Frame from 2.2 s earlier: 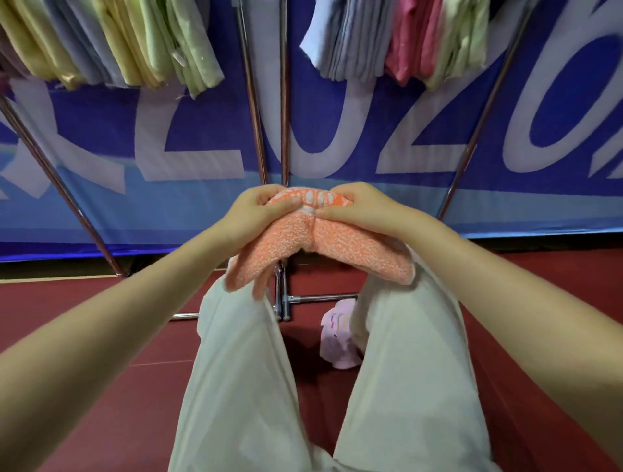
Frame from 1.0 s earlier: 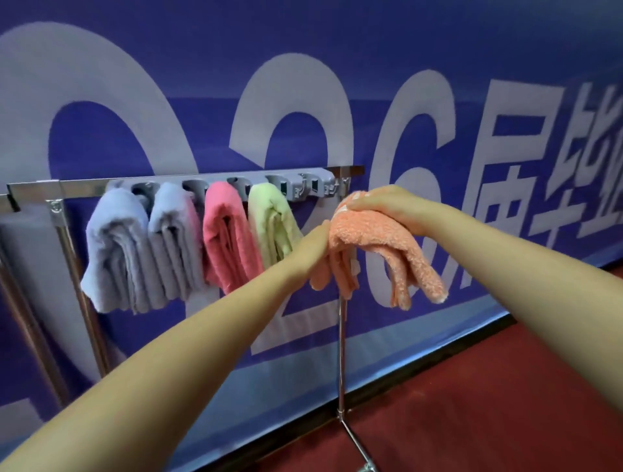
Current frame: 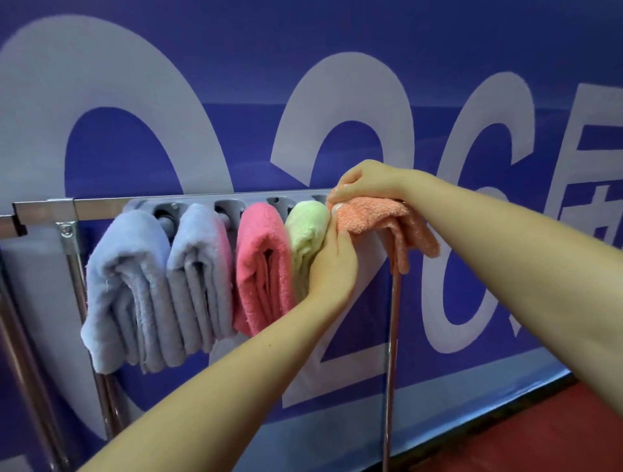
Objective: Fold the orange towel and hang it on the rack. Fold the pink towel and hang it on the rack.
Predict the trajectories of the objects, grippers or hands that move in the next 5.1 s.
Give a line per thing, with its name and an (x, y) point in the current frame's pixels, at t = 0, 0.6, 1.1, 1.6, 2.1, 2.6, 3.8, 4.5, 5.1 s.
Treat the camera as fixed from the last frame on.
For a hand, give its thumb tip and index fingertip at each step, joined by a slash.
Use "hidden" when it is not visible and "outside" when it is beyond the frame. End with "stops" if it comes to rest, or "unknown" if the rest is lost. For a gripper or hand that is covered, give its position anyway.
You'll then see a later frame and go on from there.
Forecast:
orange towel: (372, 216) (379, 217) (375, 228) (378, 228) (381, 237) (372, 247) hidden hidden hidden
left hand: (343, 222)/(340, 205) (354, 203)/(352, 195) (347, 222)/(358, 206) (354, 211)/(349, 193) (352, 213)/(350, 192) (350, 216)/(359, 217) outside outside outside
right hand: (329, 198)/(332, 200) (354, 185)/(357, 200) (362, 184)/(360, 189) (370, 185)/(360, 182) (388, 206)/(378, 217) (368, 203)/(358, 207) outside outside outside

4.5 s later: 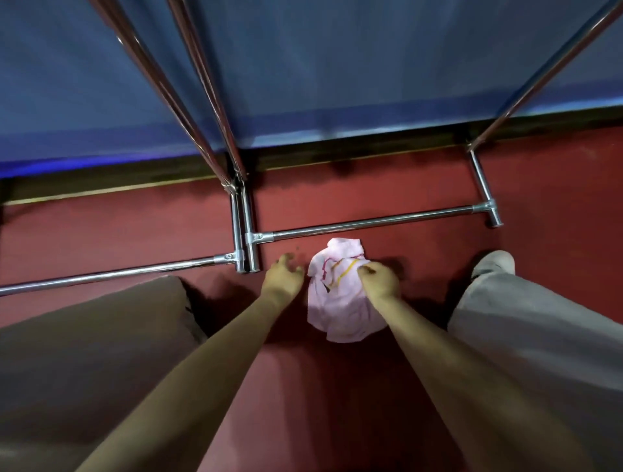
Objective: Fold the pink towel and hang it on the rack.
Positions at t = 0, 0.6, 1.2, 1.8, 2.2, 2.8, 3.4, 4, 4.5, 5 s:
light pink striped towel: (341, 292) (345, 296) (345, 298) outside outside outside outside (270, 453) (256, 442) outside
left hand: (298, 269)/(294, 259) (333, 255)/(328, 255) (330, 221)/(342, 233) (201, 363)/(221, 406) (41, 409)/(82, 398) (261, 375)/(290, 356) (267, 377)/(292, 390) (78, 338)/(91, 343) (30, 353)/(24, 362) (282, 395)/(314, 383)
right hand: (364, 269)/(360, 273) (354, 257)/(358, 255) (343, 251)/(350, 269) (304, 428)/(341, 451) (357, 421)/(340, 423) (324, 430)/(301, 438) (330, 404)/(324, 410) (364, 395)/(389, 435) (368, 377)/(370, 389) (356, 444)/outside

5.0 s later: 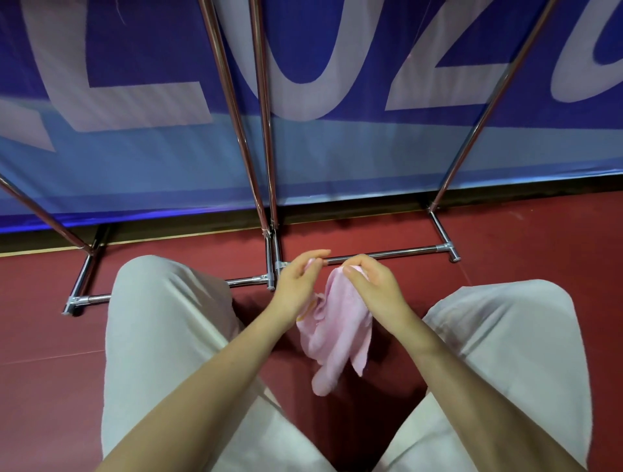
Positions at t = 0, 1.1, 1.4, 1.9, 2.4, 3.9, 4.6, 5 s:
light pink striped towel: (337, 326) (315, 313) (308, 300) (319, 309) (314, 299) (322, 285) (331, 306) (331, 291)
left hand: (317, 260)/(330, 254) (243, 249)/(249, 255) (225, 247)/(230, 252) (258, 260)/(264, 268) (301, 255)/(308, 256) (311, 256)/(324, 258) (331, 251)/(345, 263) (328, 244)/(346, 258)
right hand: (347, 269)/(342, 271) (362, 295)/(379, 309) (371, 290)/(390, 299) (382, 268)/(377, 254) (340, 277)/(338, 258) (347, 255)/(340, 264) (334, 250)/(340, 259) (330, 243)/(338, 250)

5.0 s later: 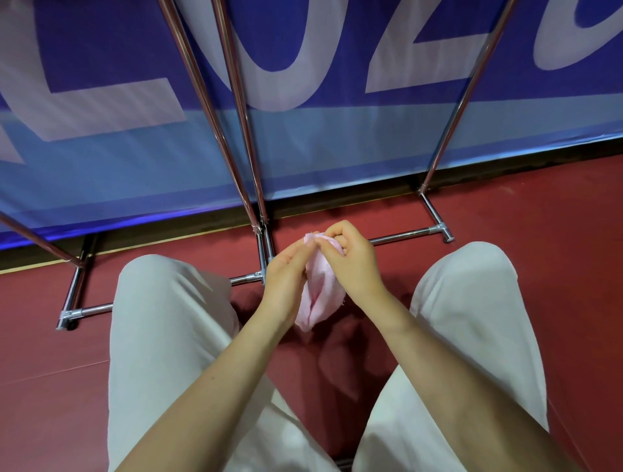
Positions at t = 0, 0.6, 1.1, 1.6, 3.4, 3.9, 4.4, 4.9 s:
light pink striped towel: (320, 287) (305, 295) (287, 296) (274, 284) (285, 303) (268, 287) (268, 298) (268, 291)
left hand: (313, 239)/(333, 252) (301, 237)/(313, 239) (259, 232)/(271, 230) (228, 231)/(241, 225) (211, 231)/(223, 233) (189, 227)/(203, 224) (169, 228)/(186, 232) (147, 238)/(162, 237)
right hand: (315, 237)/(324, 244) (311, 262)/(311, 246) (315, 290)/(334, 295) (324, 291)/(338, 294) (303, 287)/(305, 285) (307, 286)/(322, 288) (311, 282)/(327, 282) (326, 273)/(344, 281)

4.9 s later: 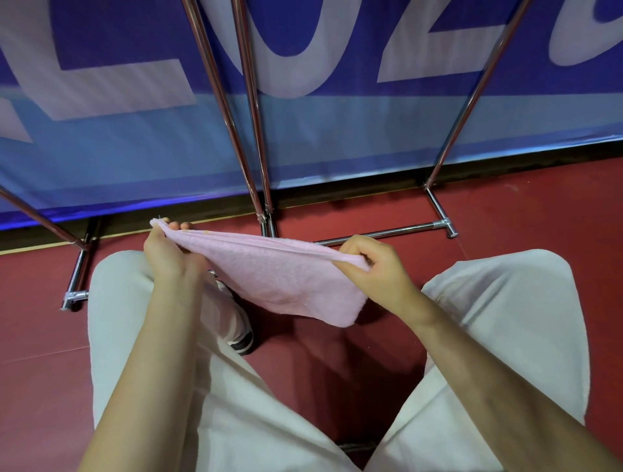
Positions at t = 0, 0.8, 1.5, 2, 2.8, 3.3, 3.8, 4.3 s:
light pink striped towel: (277, 274) (268, 276) (303, 243) (314, 264) (331, 278) (320, 268) (325, 285) (328, 286)
left hand: (159, 218)/(173, 218) (154, 222)/(166, 221) (193, 207)/(207, 221) (228, 230)/(239, 233) (317, 235)/(336, 229) (303, 230)/(319, 231) (303, 239)/(313, 243) (329, 240)/(342, 248)
right hand: (336, 258)/(353, 267) (351, 250)/(345, 239) (403, 207)/(403, 204) (396, 214)/(398, 216) (332, 234)/(332, 235) (320, 237)/(318, 220) (322, 235)/(327, 237) (330, 233)/(334, 242)

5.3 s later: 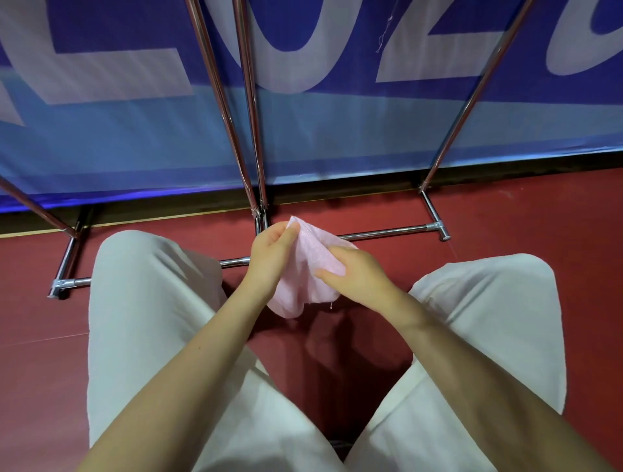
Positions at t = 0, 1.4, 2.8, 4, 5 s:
light pink striped towel: (307, 270) (304, 258) (312, 254) (265, 227) outside
left hand: (298, 221)/(305, 240) (262, 214)/(272, 230) (295, 215)/(313, 223) (211, 178)/(226, 176) outside
right hand: (318, 269)/(318, 264) (340, 221)/(349, 236) (311, 224)/(321, 232) (290, 261)/(294, 258) outside

